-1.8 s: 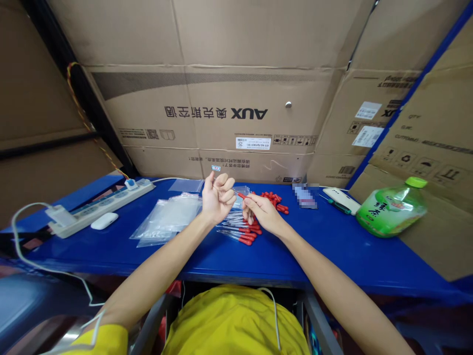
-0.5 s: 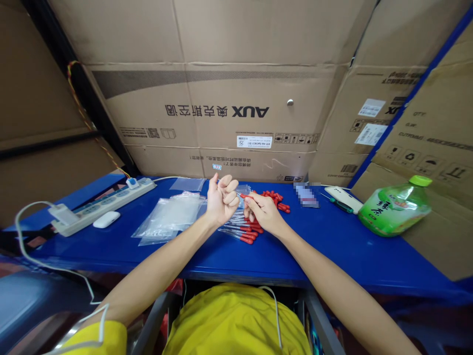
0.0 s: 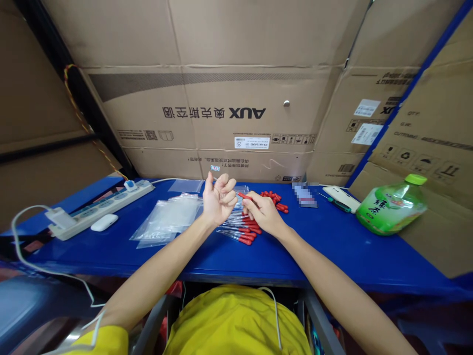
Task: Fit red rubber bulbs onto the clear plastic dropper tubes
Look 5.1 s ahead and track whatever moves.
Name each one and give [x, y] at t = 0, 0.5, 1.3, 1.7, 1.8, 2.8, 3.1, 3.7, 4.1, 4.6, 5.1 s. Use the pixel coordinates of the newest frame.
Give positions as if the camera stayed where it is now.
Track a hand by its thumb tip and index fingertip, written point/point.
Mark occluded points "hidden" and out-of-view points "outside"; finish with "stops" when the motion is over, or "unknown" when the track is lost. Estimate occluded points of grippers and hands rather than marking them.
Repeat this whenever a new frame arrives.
clear dropper with red bulb: [239, 194] [239, 195] [239, 197] [241, 195] [243, 194] [241, 202] [241, 210] stops
clear plastic dropper tube: hidden hidden hidden hidden hidden hidden hidden [234, 196] [239, 191] [242, 194] [244, 195]
left hand: [213, 172]/[220, 187] [216, 174]/[219, 190] [219, 176]/[221, 191] [220, 175]/[222, 191] [220, 176]/[222, 190] [223, 177]/[223, 182] [235, 205]/[237, 207] [234, 199]/[235, 199] [241, 191]/[242, 192] [246, 196]/[246, 199] [247, 197]/[246, 200]
right hand: [244, 201]/[245, 210] [245, 199]/[245, 212] [243, 201]/[246, 215] [245, 199]/[246, 210] [248, 197]/[246, 204] [251, 204]/[248, 201] [249, 207]/[247, 209] [279, 192]/[278, 195] [282, 212]/[282, 206] [281, 205]/[281, 206] [281, 205]/[279, 201]

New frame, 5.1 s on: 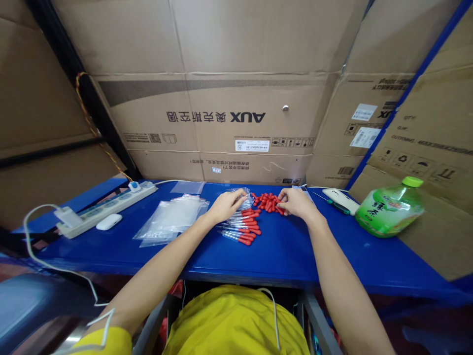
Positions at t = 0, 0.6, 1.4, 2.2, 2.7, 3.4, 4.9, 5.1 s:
red rubber bulb: [279, 200] [252, 194] [252, 195] [253, 192] [253, 197] [252, 198] [254, 194] [254, 194]
right hand: [280, 206]/[278, 202] [252, 197]/[248, 196] [251, 196]/[249, 197] [253, 193]/[251, 192] [252, 199]/[250, 199] [252, 198]/[250, 200] [254, 193]/[254, 193] [254, 193]/[254, 193]

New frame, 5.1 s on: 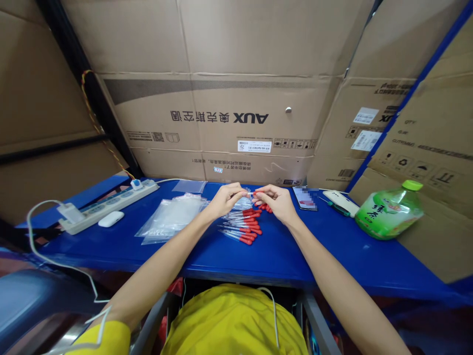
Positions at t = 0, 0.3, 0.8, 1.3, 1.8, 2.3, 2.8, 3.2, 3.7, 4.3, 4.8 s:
clear plastic dropper tube: [247, 193] [247, 193] [246, 195] [244, 198] [240, 209] [241, 207] [242, 211] stops
red rubber bulb: [256, 194] [257, 194] [255, 196] [254, 198] [251, 209] stops
clear plastic dropper tube: hidden hidden hidden hidden hidden hidden [236, 196] [242, 193] [244, 195] stops
left hand: [247, 193]/[250, 199] [248, 194]/[250, 199] [249, 194]/[250, 201] [245, 197]/[244, 202] [240, 209]/[241, 209] [235, 206]/[239, 205] [236, 198]/[239, 198] [247, 196]/[246, 196] [248, 196]/[245, 203] stops
right hand: [256, 193]/[256, 193] [257, 194]/[257, 194] [255, 194]/[255, 194] [254, 200]/[252, 199] [250, 209]/[248, 210] [254, 206]/[251, 208] [255, 205]/[252, 207] [276, 197]/[277, 198] [280, 215]/[286, 209] [282, 210]/[282, 210] [287, 208]/[285, 207]

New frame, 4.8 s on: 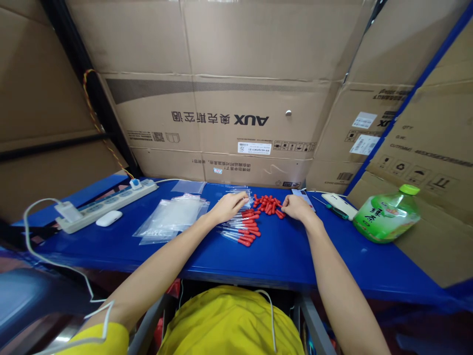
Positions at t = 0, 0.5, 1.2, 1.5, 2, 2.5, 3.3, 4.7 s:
red rubber bulb: [282, 207] [254, 196] stops
right hand: [286, 210]/[283, 209] [253, 199]/[251, 198] [253, 200]/[251, 200] [251, 202]/[249, 203] [252, 200]/[251, 198] [252, 198]/[253, 198] stops

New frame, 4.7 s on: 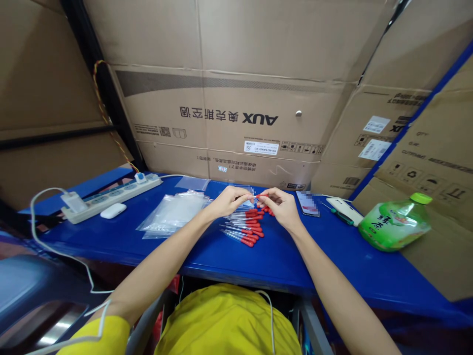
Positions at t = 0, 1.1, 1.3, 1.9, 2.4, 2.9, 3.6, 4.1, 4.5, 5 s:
red rubber bulb: [260, 198] [262, 194] [258, 193] [250, 199] [250, 201] [250, 201] [250, 202] [250, 203] [257, 197] [252, 198]
left hand: [253, 197]/[253, 205] [235, 171]/[242, 184] [229, 172]/[231, 186] [227, 174]/[226, 188] [228, 175]/[227, 189] [229, 177]/[228, 190] [228, 177]/[228, 190] [231, 178]/[230, 191] [228, 175]/[235, 186] [224, 174]/[230, 188]
right hand: [260, 197]/[260, 197] [259, 195]/[261, 195] [255, 198]/[257, 194] [251, 202]/[250, 211] [250, 203]/[253, 213] [250, 204]/[253, 213] [250, 205]/[255, 214] [249, 206]/[256, 216] [255, 199]/[256, 204] [252, 202]/[251, 208]

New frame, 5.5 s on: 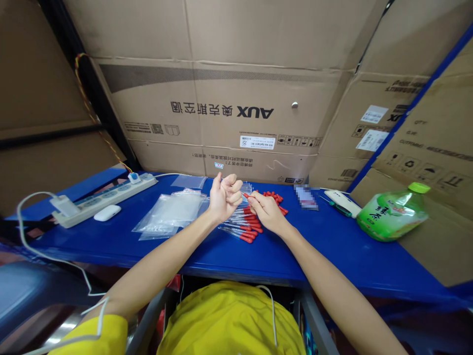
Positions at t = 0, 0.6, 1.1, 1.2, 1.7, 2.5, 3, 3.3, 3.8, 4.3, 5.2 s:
clear plastic dropper tube: [241, 192] [241, 193] [241, 194] [241, 194] [242, 194] [240, 191] [241, 192] [241, 193] [242, 192] [243, 191] [242, 202]
right hand: [249, 199]/[252, 209] [249, 200]/[252, 210] [248, 200]/[252, 210] [249, 200]/[252, 210] [249, 201]/[251, 208] [250, 197]/[249, 208] [249, 198]/[252, 208] [248, 199]/[250, 208] [249, 199]/[251, 207] [252, 195]/[252, 197] [252, 203]/[250, 204]

